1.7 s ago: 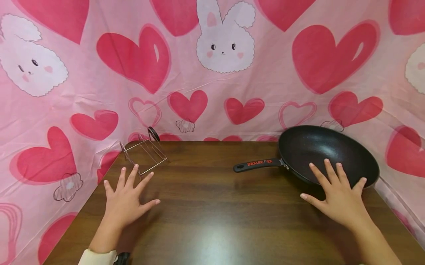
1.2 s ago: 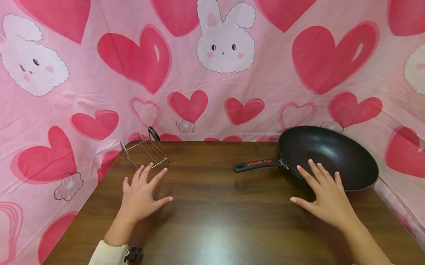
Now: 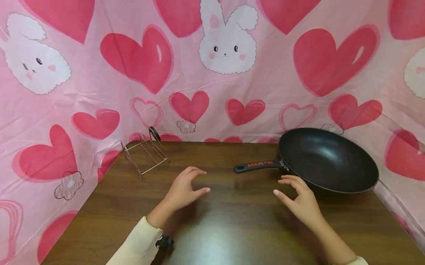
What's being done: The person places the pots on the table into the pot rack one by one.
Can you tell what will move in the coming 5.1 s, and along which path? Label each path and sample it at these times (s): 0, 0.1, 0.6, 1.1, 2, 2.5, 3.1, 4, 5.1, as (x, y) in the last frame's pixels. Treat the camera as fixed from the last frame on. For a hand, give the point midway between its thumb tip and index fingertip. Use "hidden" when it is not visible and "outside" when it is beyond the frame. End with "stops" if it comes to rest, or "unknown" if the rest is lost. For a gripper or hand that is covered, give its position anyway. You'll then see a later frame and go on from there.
black wok with handle: (328, 160) (328, 160) (328, 160) (328, 160) (322, 156) (318, 153) (315, 153) (310, 144) (304, 125)
left hand: (208, 183) (212, 183) (227, 177) (240, 169) (258, 181) (267, 199) (264, 213) (264, 214) (250, 205)
right hand: (278, 189) (277, 188) (269, 183) (270, 170) (274, 170) (278, 178) (278, 186) (270, 192) (258, 180)

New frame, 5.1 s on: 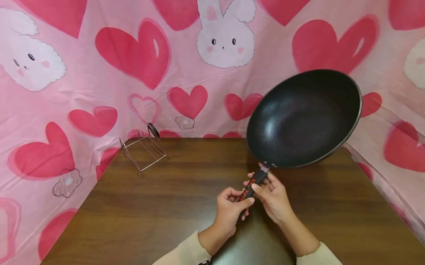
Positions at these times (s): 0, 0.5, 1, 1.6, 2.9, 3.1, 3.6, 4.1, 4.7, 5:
black wok with handle: (303, 119) (290, 103) (267, 96) (229, 96) (137, 79) (127, 84) (122, 98) (126, 106) (125, 113) (126, 116)
left hand: (249, 200) (244, 199) (243, 207) (234, 204) (192, 183) (187, 183) (176, 190) (171, 197) (170, 201) (170, 202)
right hand: (257, 175) (246, 174) (237, 178) (221, 175) (172, 157) (166, 158) (155, 167) (154, 173) (152, 177) (151, 178)

